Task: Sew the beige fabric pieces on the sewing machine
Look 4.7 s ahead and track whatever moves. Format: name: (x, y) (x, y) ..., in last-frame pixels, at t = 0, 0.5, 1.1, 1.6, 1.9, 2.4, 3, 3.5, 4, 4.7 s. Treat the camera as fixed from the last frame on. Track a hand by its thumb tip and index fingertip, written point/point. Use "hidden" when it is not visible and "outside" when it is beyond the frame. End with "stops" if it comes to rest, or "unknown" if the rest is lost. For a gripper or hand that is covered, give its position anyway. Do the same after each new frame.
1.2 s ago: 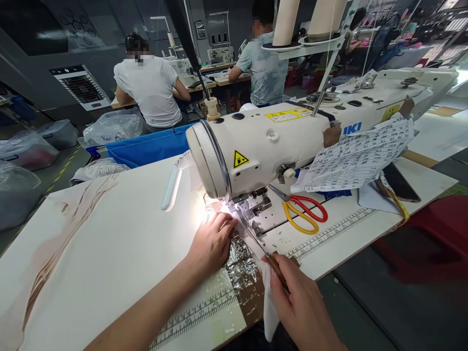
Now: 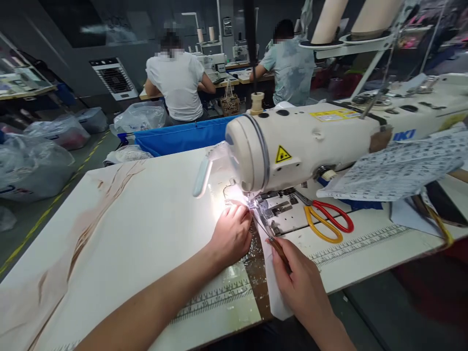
beige fabric piece: (269, 263) (253, 276) (257, 249) (256, 247) (255, 248) (257, 250) (255, 247) (271, 275) (275, 278) (276, 274)
wooden-handled awl: (275, 246) (272, 289) (278, 234) (274, 231) (272, 230) (270, 229) (269, 228) (310, 296) (306, 293) (300, 284)
left hand: (246, 228)/(251, 222) (247, 215)/(250, 216) (250, 207)/(248, 215) (251, 208)/(249, 215) (251, 208)/(249, 215) (250, 213)/(249, 214) (248, 209)/(248, 215) (247, 227)/(259, 221) (252, 233)/(262, 220) (260, 243)/(267, 226)
right hand: (275, 251)/(265, 244) (280, 297)/(262, 284) (284, 241)/(275, 232) (281, 235)/(270, 230) (280, 234)/(268, 228) (276, 232)/(266, 226) (275, 232)/(267, 226) (314, 303)/(302, 294) (314, 303)/(297, 280) (313, 289)/(292, 273)

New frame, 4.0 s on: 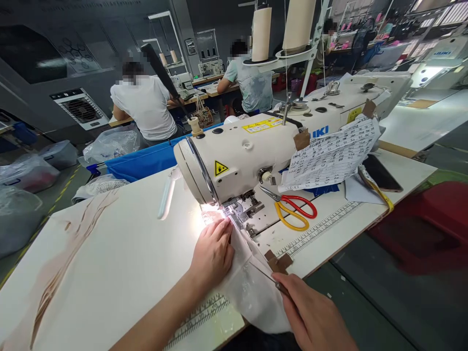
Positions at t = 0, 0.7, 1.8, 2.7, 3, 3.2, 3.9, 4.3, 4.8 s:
beige fabric piece: (252, 279) (250, 275) (243, 257) (242, 255) (220, 223) (216, 220) (211, 220) (209, 217) (202, 212)
wooden-handled awl: (279, 286) (270, 279) (254, 262) (261, 266) (279, 265) (282, 265) (283, 265) (283, 264) (255, 253)
left hand: (227, 240)/(236, 226) (234, 248)/(240, 230) (232, 248)/(236, 230) (233, 247)/(235, 230) (237, 248)/(237, 231) (235, 249)/(237, 232) (236, 251)/(238, 233) (236, 249)/(237, 231) (228, 238)/(232, 228)
right hand: (287, 292)/(270, 275) (281, 280)/(264, 270) (265, 268)/(250, 268) (268, 272)/(254, 267) (278, 267)/(266, 261) (277, 266)/(267, 262) (279, 266)/(269, 262) (278, 267)/(269, 262) (254, 255)/(245, 242)

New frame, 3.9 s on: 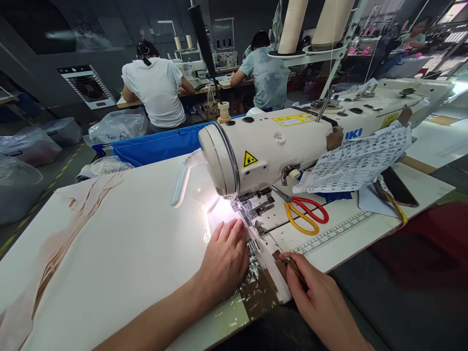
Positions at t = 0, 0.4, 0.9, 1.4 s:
beige fabric piece: (222, 214) (220, 210) (213, 204) (209, 203)
wooden-handled awl: (294, 266) (294, 266) (269, 252) (248, 251)
left hand: (246, 247)/(248, 229) (245, 245)/(246, 227) (238, 233)/(241, 223) (237, 231)/(239, 229)
right hand: (290, 267)/(279, 262) (289, 268)/(278, 261) (267, 254)/(258, 239) (246, 252)/(238, 240)

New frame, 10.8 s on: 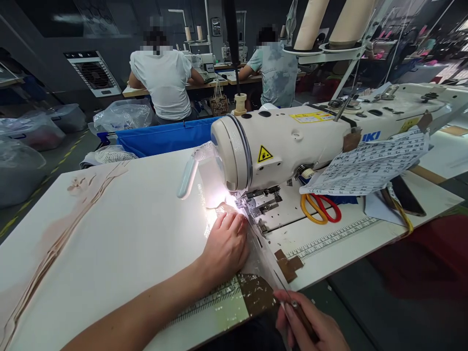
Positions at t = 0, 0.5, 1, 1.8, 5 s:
beige fabric piece: (262, 261) (267, 268) (261, 262) (248, 247) (271, 282)
wooden-handled awl: hidden hidden (292, 283) (260, 228) hidden
left hand: (246, 237)/(249, 227) (243, 224)/(244, 221) (237, 209)/(236, 216) (243, 210)/(237, 215) (233, 226)/(247, 216)

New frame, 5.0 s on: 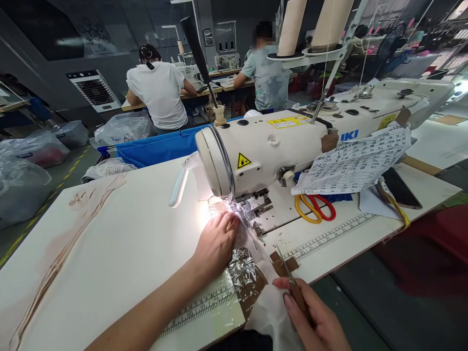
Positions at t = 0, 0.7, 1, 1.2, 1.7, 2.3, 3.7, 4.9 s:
beige fabric piece: (266, 285) (258, 279) (254, 281) (259, 282) (257, 275) (251, 267) (248, 261) (240, 256)
wooden-handled awl: hidden (278, 263) (271, 259) (276, 259) (275, 258) (267, 246) (266, 246) (251, 230)
left hand: (227, 230)/(240, 220) (226, 225)/(239, 219) (228, 223)/(238, 218) (230, 224)/(240, 222) (233, 228)/(243, 226) (233, 229)/(244, 226) (231, 213)/(233, 219) (234, 213)/(233, 217)

